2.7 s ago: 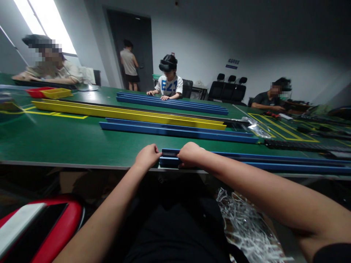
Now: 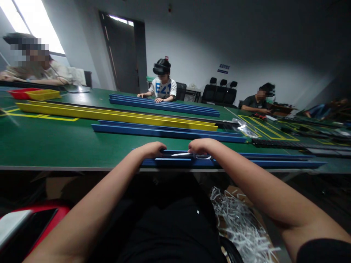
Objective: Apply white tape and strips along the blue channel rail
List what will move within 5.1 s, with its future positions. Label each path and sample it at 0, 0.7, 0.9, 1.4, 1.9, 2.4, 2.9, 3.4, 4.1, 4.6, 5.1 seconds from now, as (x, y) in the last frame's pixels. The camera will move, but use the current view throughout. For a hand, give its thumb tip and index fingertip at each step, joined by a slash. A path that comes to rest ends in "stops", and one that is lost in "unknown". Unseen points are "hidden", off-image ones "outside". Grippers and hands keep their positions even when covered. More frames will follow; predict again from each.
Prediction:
long blue channel rail: (220, 160) (215, 159) (215, 159) (216, 159) (215, 160) (190, 160) (187, 160) (187, 160) (185, 161) (165, 160) (165, 160)
white tape roll: (203, 156) (207, 151) (207, 152) (207, 152) (207, 152) (200, 154) (210, 152) (209, 153) (210, 154) (186, 155) (201, 157)
left hand: (163, 155)/(164, 155) (156, 155)/(159, 152) (157, 154)/(160, 152) (173, 155)/(174, 154) (185, 156)/(185, 154) (160, 156)/(161, 154) (160, 155)/(162, 153) (164, 156)/(165, 154) (189, 156)/(188, 155) (163, 157)/(162, 156) (159, 157)/(159, 155)
right hand: (188, 153)/(193, 154) (190, 154)/(190, 154) (191, 154)/(190, 154) (189, 155)/(188, 154) (190, 154)/(189, 152) (188, 151)/(191, 151) (194, 155)/(193, 156) (193, 156)/(191, 155) (193, 155)/(193, 154) (178, 146)/(177, 147) (188, 156)/(188, 155)

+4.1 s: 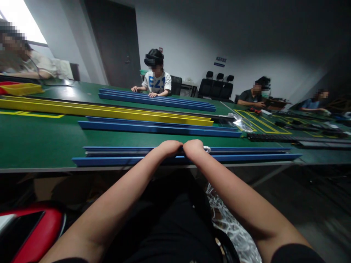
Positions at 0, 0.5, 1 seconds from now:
long blue channel rail: (180, 157) (158, 157) (158, 158)
white tape roll: (206, 150) (181, 151) (196, 153)
left hand: (183, 153)/(183, 151) (156, 154)/(156, 153) (153, 155)/(153, 152)
right hand: (187, 151)/(188, 150) (171, 142)/(171, 143) (183, 153)/(183, 152)

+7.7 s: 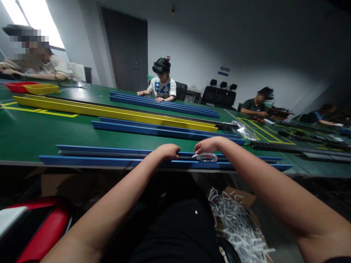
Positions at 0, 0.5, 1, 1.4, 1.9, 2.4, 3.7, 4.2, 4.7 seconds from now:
long blue channel rail: (167, 161) (168, 161) (167, 161) (158, 159) (151, 160) stops
white tape roll: (207, 157) (213, 157) (214, 155) (215, 153) (199, 154) hidden (210, 156) (210, 157) hidden
left hand: (178, 158)/(178, 155) (178, 158)/(177, 155) (178, 158)/(176, 155) (168, 156)/(166, 154) (158, 155)/(157, 154) (173, 157)/(170, 155) stops
right hand: (196, 155)/(196, 156) (201, 159)/(208, 157) (203, 157)/(204, 156) (196, 155)/(197, 155) (182, 156)/(181, 155) (181, 157)/(186, 154) (191, 162)/(192, 157) (191, 161)/(194, 157) unknown

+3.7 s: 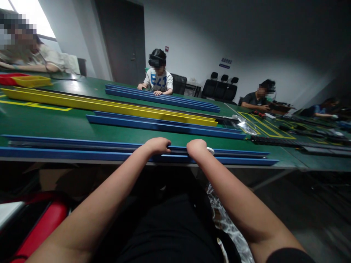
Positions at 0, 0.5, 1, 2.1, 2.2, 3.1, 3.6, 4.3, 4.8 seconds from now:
long blue channel rail: (148, 155) (149, 155) (149, 155) (149, 155) (149, 155) (141, 153) (136, 152) stops
white tape roll: (209, 150) (209, 152) hidden (209, 152) (209, 152) (198, 149) (191, 148) hidden hidden
left hand: (170, 152)/(168, 150) (170, 152)/(168, 150) (170, 151)/(168, 150) (170, 152)/(168, 149) (170, 152)/(168, 149) (184, 152)/(183, 151) (161, 150)/(159, 149) (161, 150)/(159, 148) (172, 151)/(169, 148)

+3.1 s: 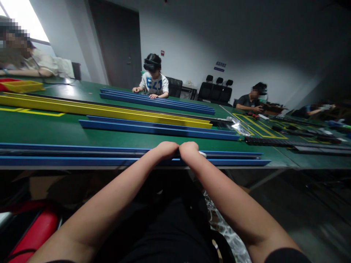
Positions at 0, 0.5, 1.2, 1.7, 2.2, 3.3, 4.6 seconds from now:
long blue channel rail: (134, 157) (129, 157) (129, 157) (130, 156) (130, 156) (104, 155) (121, 156)
white tape roll: (191, 152) (184, 151) hidden hidden (202, 153) (186, 153) (192, 151)
left hand: (178, 155)/(177, 153) (155, 154)/(153, 153) (155, 153)/(154, 151) (166, 154)/(163, 152) (180, 155)/(178, 153) (152, 153)/(148, 151) (169, 154)/(167, 152)

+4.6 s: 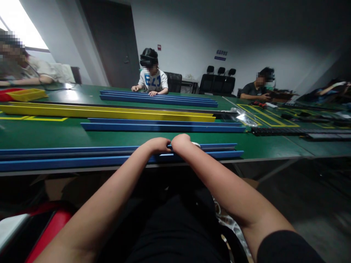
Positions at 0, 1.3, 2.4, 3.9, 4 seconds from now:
long blue channel rail: (123, 156) (117, 156) (121, 157) (111, 157) (111, 157)
white tape roll: (195, 146) hidden (210, 149) (194, 148) (200, 148)
left hand: (171, 151)/(170, 149) (169, 151)/(166, 149) (170, 151)/(168, 149) (163, 152)/(161, 151) (163, 152)/(162, 151)
right hand: (174, 152)/(174, 148) (193, 154)/(193, 153) (193, 154)/(191, 152) (182, 146)/(181, 141) (186, 147)/(186, 143)

